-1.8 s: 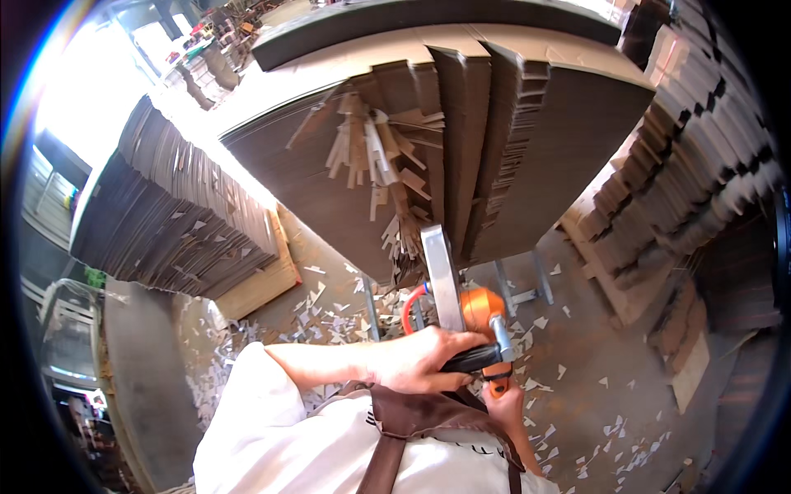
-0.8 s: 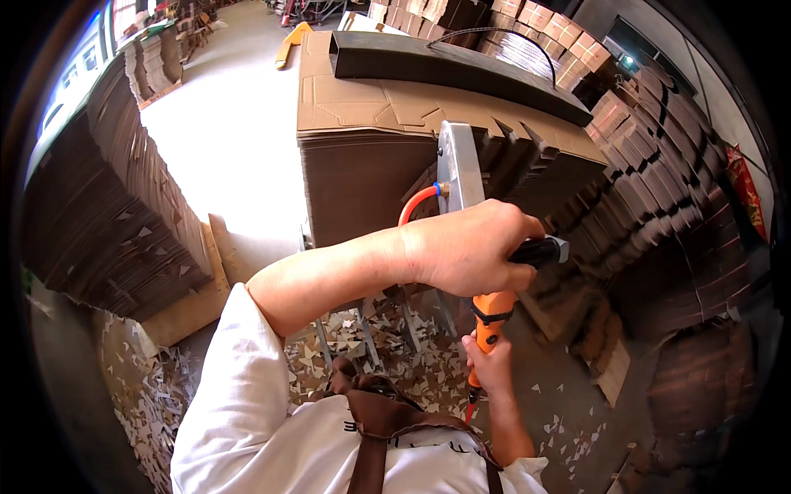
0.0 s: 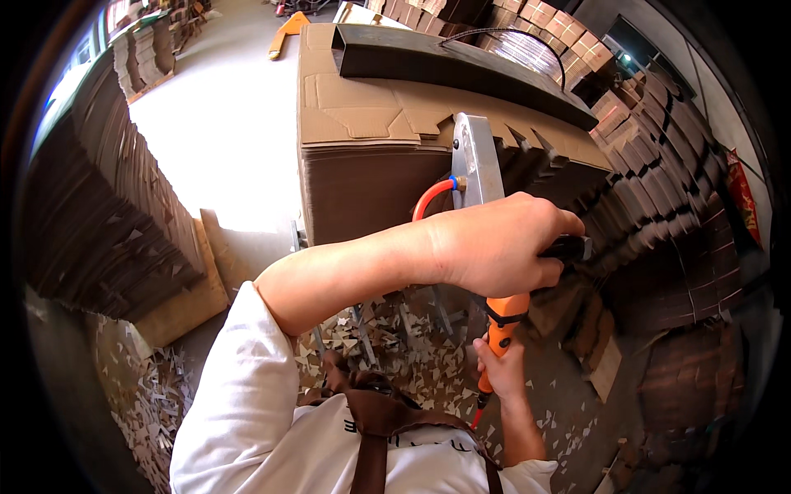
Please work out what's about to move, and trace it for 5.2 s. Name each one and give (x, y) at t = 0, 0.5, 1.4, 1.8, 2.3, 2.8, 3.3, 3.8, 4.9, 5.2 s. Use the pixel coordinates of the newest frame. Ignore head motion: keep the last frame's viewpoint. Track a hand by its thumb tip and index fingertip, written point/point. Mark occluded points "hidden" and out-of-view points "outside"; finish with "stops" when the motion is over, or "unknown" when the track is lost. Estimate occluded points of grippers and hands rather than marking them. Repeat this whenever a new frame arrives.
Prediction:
orange pneumatic cardboard waste stripper: (497, 245) (490, 238) (497, 246) (496, 250) (501, 247) (484, 254) (464, 272) (445, 274) (422, 275) (410, 280)
left hand: (554, 262)/(577, 222) (545, 247)/(566, 220) (552, 248)/(575, 234) (552, 248)/(574, 230) (562, 258)/(584, 238) (535, 248)/(550, 236) (504, 264)/(522, 253) (466, 270)/(483, 256) (429, 288)/(436, 263) (422, 291)/(418, 275)
right hand: (478, 341)/(486, 341) (473, 342)/(481, 342) (483, 357)/(490, 354) (484, 356)/(491, 354) (480, 355)/(486, 354) (466, 361)/(471, 363) (443, 366)/(447, 369) (422, 356)/(425, 359) (409, 358)/(414, 352) (406, 366)/(410, 361)

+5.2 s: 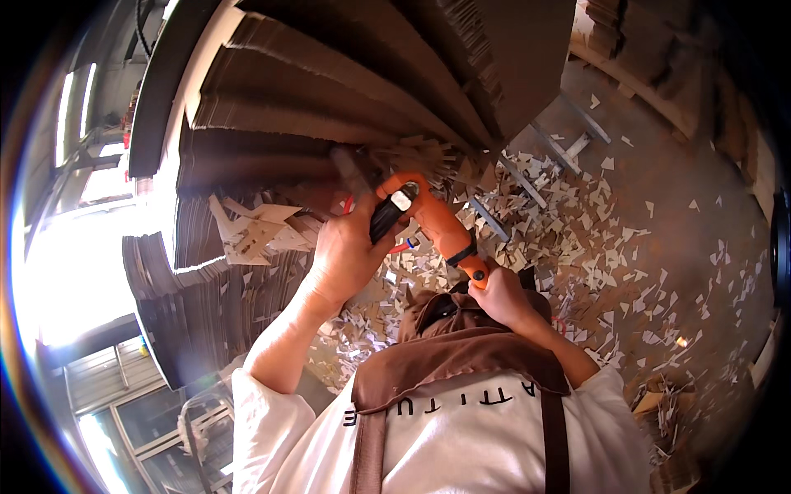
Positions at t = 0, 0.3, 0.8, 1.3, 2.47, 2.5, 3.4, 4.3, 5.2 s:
orange pneumatic cardboard waste stripper: (408, 198) (414, 197) (428, 202) (435, 199) (449, 203) (449, 204) (459, 202) (465, 202) (469, 201)
left hand: (393, 230)/(377, 214) (403, 223)/(390, 212) (417, 223)/(408, 209) (421, 216)/(410, 193) (435, 209)/(425, 201) (435, 209)/(426, 202) (449, 206)/(439, 199) (450, 207)/(447, 203) (456, 207)/(453, 203)
right hand: (472, 285)/(480, 273) (472, 279)/(480, 267) (483, 272)/(490, 261) (483, 270)/(492, 259) (482, 269)/(492, 261) (481, 270)/(490, 261) (492, 260)/(499, 256) (496, 253)/(503, 247) (502, 246)/(507, 241)

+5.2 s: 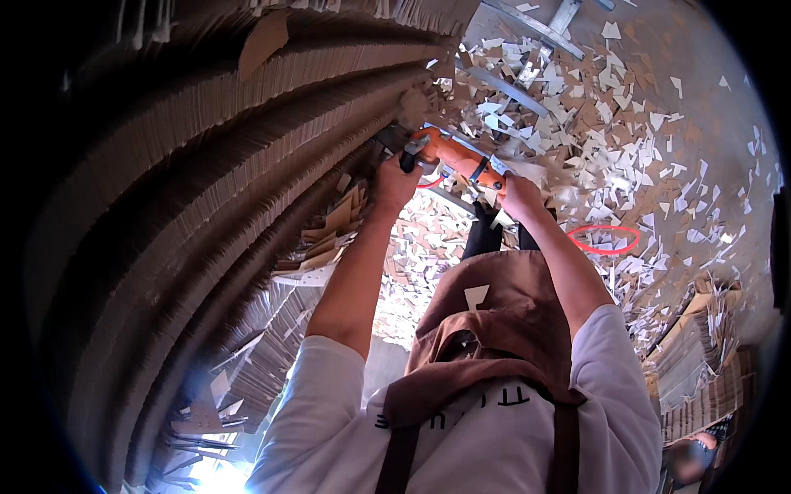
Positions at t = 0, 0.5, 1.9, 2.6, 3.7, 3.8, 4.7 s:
orange pneumatic cardboard waste stripper: (434, 148) (439, 142) (444, 125) (465, 340) outside outside outside
left hand: (418, 167)/(413, 161) (420, 158)/(412, 150) (428, 134)/(421, 127) (450, 463)/(461, 430) outside stops
right hand: (501, 194)/(506, 182) (498, 188)/(505, 180) (498, 171)/(505, 165) (557, 349)/(567, 333) (401, 477)/(415, 480) (402, 479)/(417, 482) (410, 475)/(420, 478)

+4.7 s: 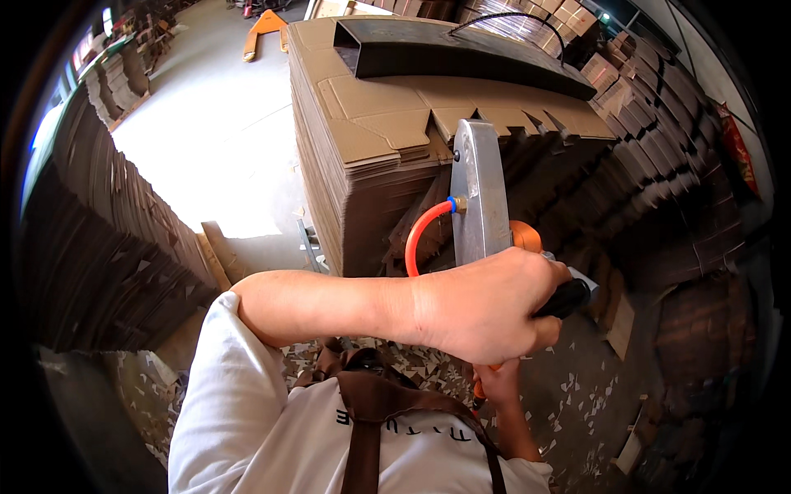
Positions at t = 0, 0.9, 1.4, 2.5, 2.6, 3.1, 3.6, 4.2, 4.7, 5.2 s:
orange pneumatic cardboard waste stripper: (498, 259) (475, 268) (467, 275) (442, 270) (440, 269) (445, 275) (434, 278) (423, 293) (433, 296) (424, 288)
left hand: (541, 320)/(552, 287) (518, 333)/(528, 299) (509, 332)/(521, 298) (498, 307)/(495, 278) (494, 311)/(494, 283) (492, 309)/(495, 283) (488, 310)/(486, 283) (459, 314)/(461, 294) (464, 326)/(470, 297) (454, 311)/(456, 288)
right hand: (470, 356)/(477, 355) (447, 364)/(453, 366) (438, 366)/(445, 363) (430, 353)/(435, 354) (429, 354)/(432, 353) (434, 357)/(439, 359) (430, 362)/(434, 362) (423, 370)/(424, 364) (432, 372)/(434, 364) (425, 365)/(426, 359)

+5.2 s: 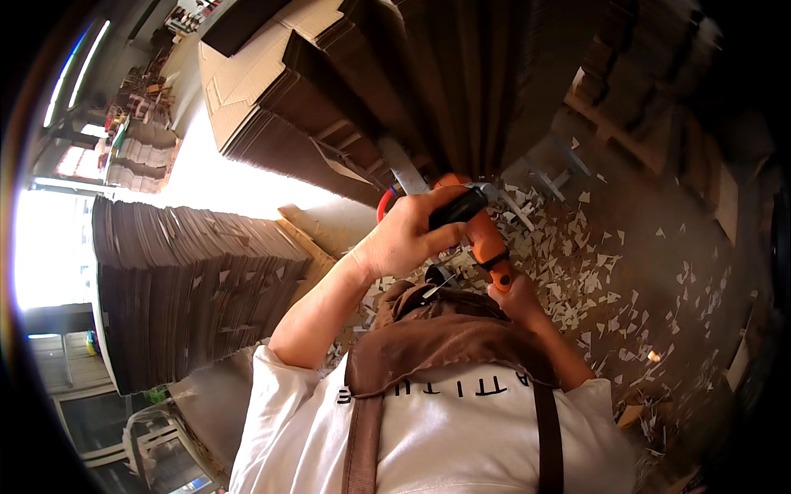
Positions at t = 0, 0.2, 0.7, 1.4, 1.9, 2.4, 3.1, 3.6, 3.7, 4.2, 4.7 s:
orange pneumatic cardboard waste stripper: (452, 204) (447, 208) (449, 215) (452, 219) (449, 234) (451, 232) (449, 229) (452, 231) stops
left hand: (466, 233)/(471, 199) (461, 233)/(467, 204) (458, 231)/(464, 209) (458, 236)/(458, 211) (456, 243)/(449, 228) (453, 246)/(448, 234) (455, 234)/(448, 226) (452, 235)/(449, 227) (451, 235)/(448, 227) stops
right hand: (490, 289)/(492, 280) (484, 292)/(486, 283) (479, 290)/(483, 282) (481, 297)/(485, 287) (477, 300)/(481, 293) (482, 301)/(485, 292) (479, 292)/(482, 284) (480, 285)/(484, 279) (481, 283)/(485, 278) (483, 277)/(487, 273) (482, 274)/(486, 272)

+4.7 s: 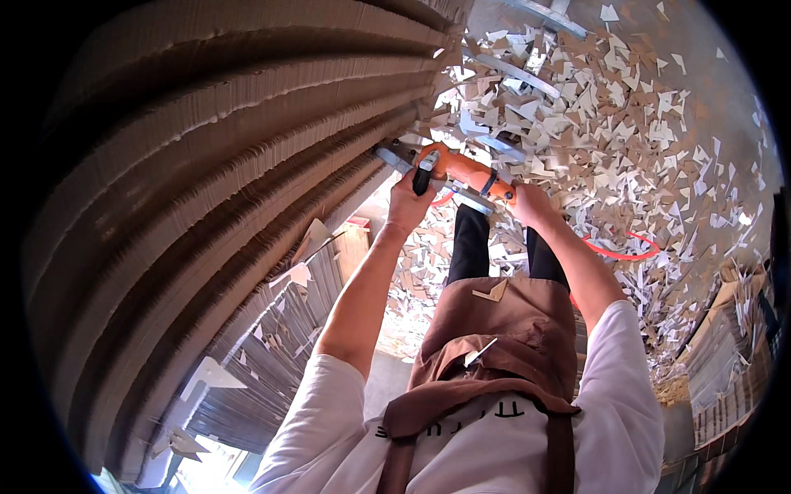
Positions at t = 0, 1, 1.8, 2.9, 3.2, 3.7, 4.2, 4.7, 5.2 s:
orange pneumatic cardboard waste stripper: (440, 164) (450, 151) (450, 151) (442, 352) outside outside outside outside outside
left hand: (432, 184)/(426, 180) (439, 164)/(432, 153) (435, 160)/(430, 148) (433, 475)/(443, 438) outside outside outside outside outside
right hand: (507, 199)/(512, 191) (506, 189)/(511, 185) (503, 194)/(510, 190) (550, 365)/(560, 341) (492, 445)/(506, 440) outside outside outside (329, 487)/(336, 488)

